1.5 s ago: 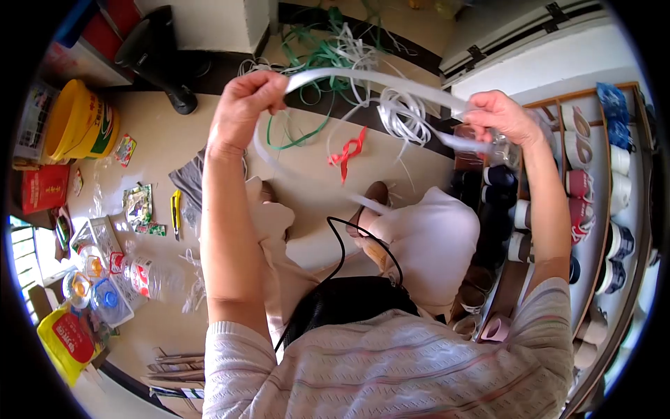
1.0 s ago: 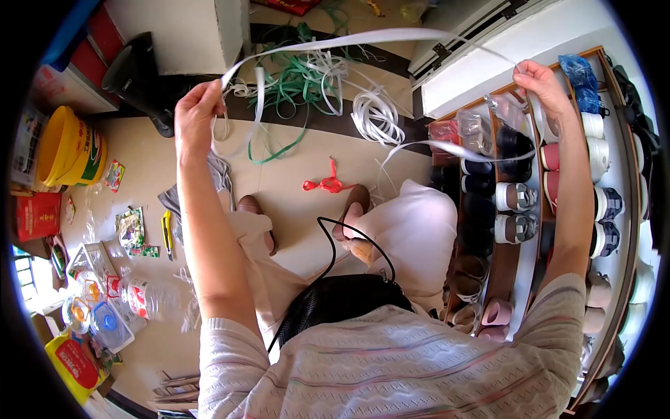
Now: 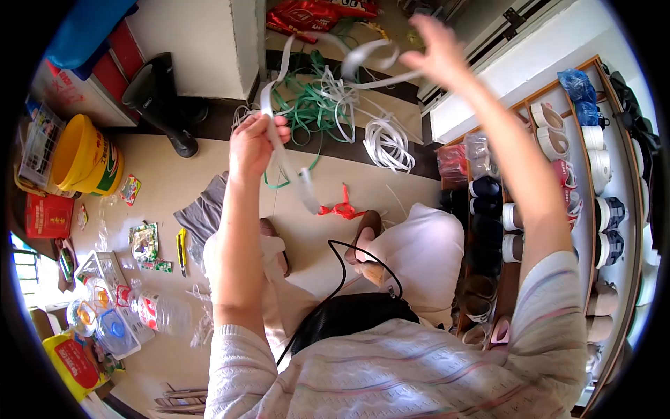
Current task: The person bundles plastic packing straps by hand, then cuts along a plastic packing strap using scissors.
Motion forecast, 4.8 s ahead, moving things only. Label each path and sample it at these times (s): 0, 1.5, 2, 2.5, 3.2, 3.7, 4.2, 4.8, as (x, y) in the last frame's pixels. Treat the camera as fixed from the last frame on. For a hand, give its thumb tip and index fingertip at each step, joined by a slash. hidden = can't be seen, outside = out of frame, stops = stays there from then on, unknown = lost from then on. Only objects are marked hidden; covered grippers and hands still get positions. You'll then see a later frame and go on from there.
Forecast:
long white plastic packing strap: (288, 47) (355, 132) (360, 141) (338, 145) (320, 149) (318, 146) (301, 147) (310, 143)
red-handled scissors: (559, 274) (559, 274) (559, 274) (559, 270) (559, 273) (559, 262) (404, 257) (401, 254)
left hand: (264, 114)/(271, 113) (384, 179)/(389, 175) (377, 154)/(379, 158) (350, 150)/(358, 156) (330, 152)/(335, 158) (332, 155)/(337, 162) (322, 153)/(327, 161) (336, 156)/(338, 163)
right hand: (407, 54)/(414, 18) (400, 210)/(391, 217) (483, 225)/(479, 222) (564, 268)/(571, 262) (565, 265)/(567, 267) (555, 255)/(562, 241) (392, 256)/(385, 249) (387, 253)/(385, 246)

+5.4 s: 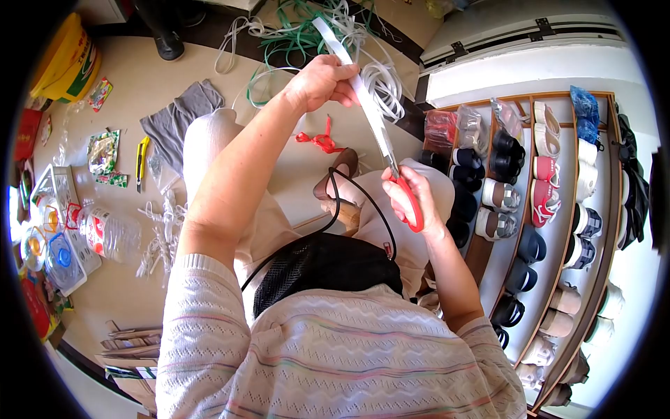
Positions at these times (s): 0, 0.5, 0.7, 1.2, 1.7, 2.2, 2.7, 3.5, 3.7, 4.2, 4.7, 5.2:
long white plastic packing strap: (333, 42) (338, 39) (342, 42) (347, 44) (346, 44) (352, 46) (354, 46) (354, 46) (357, 46) (361, 41) (359, 42) (358, 48)
red-handled scissors: (401, 184) (396, 180) (395, 180) (395, 178) (394, 172) (394, 170) (396, 165) (394, 165) (396, 161) (395, 156) stops
left hand: (359, 65)/(356, 75) (367, 74)/(361, 82) (370, 78)/(363, 85) (373, 88)/(367, 93) (375, 87)/(368, 92) (379, 89)/(375, 95) (377, 85)/(371, 91) (374, 84)/(371, 88) (379, 92)/(375, 95) (383, 90)/(378, 96) (375, 82)/(371, 86) (372, 73)/(367, 77)
right hand: (385, 184)/(386, 180) (381, 181)/(381, 178) (381, 180)/(380, 178) (380, 177)/(378, 175) (379, 171)/(379, 174) (380, 161)/(384, 176) (384, 152)/(376, 160) (380, 158)/(377, 165) (385, 148)/(377, 157) (385, 146)/(377, 155) (380, 150)/(377, 160) (377, 149)/(385, 162)

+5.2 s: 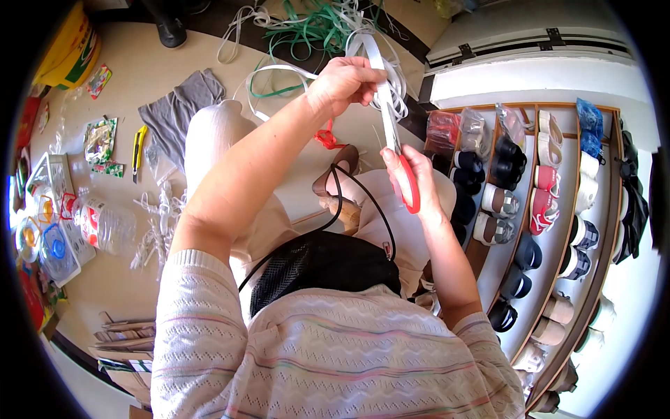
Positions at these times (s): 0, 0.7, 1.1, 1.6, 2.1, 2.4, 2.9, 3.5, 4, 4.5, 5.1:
left hand: (384, 74)/(379, 77) (387, 77)/(380, 82) (392, 82)/(382, 89) (393, 85)/(383, 91) (393, 88)/(384, 92) (390, 83)/(382, 87) (391, 86)/(385, 89) (393, 84)/(389, 89) (385, 70)/(383, 76) (388, 76)/(383, 82) (392, 75)/(387, 83)
right hand: (385, 152)/(391, 166) (383, 151)/(386, 163) (386, 146)/(384, 152) (384, 145)/(383, 152) (386, 149)/(383, 154) (383, 150)/(381, 156) (386, 148)/(385, 156) (383, 153)/(382, 159) (384, 147)/(380, 154) (387, 146)/(384, 154) (388, 141)/(388, 156)

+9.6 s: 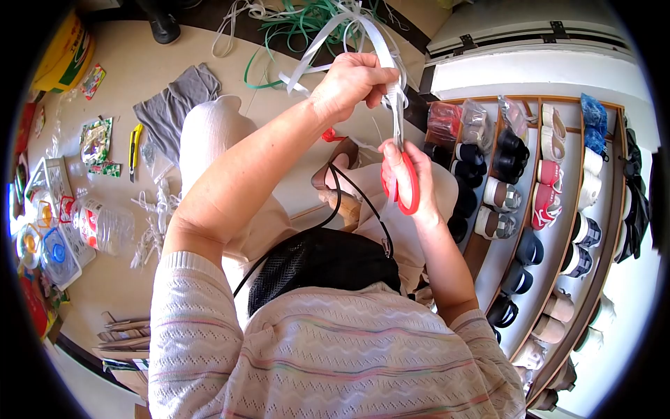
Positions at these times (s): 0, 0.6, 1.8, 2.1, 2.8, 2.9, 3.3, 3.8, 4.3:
left hand: (395, 74)/(391, 82) (393, 70)/(388, 78) (391, 68)/(386, 73) (393, 72)/(389, 79) (392, 73)/(383, 79) (392, 75)/(384, 82) (387, 60)/(382, 67) (392, 73)/(384, 79) (388, 65)/(379, 72)

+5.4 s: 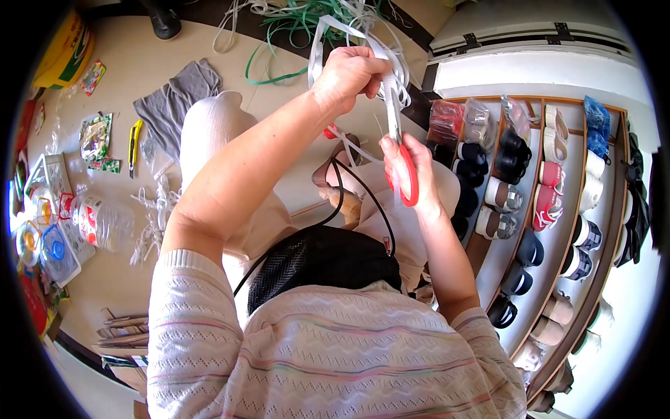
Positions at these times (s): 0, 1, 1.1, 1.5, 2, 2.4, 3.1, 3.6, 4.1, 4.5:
long white plastic packing strap: (375, 45) (377, 45) (378, 45) (377, 46) (381, 47) (383, 49) (383, 46) (384, 44) (389, 49) (381, 46)
left hand: (390, 66)/(379, 71) (395, 69)/(386, 74) (397, 70)/(387, 75) (392, 63)/(387, 70) (398, 70)/(391, 76) (397, 69)/(392, 77) (397, 70)/(389, 78) (394, 67)/(386, 74) (399, 75)/(391, 81) (390, 62)/(388, 69)
right hand: (384, 141)/(382, 146) (385, 142)/(383, 148) (386, 143)/(383, 149) (383, 143)/(381, 149) (388, 145)/(385, 150) (385, 142)/(384, 150) (385, 145)/(382, 152) (386, 144)/(385, 159) (389, 142)/(391, 159) (382, 145)/(384, 154)

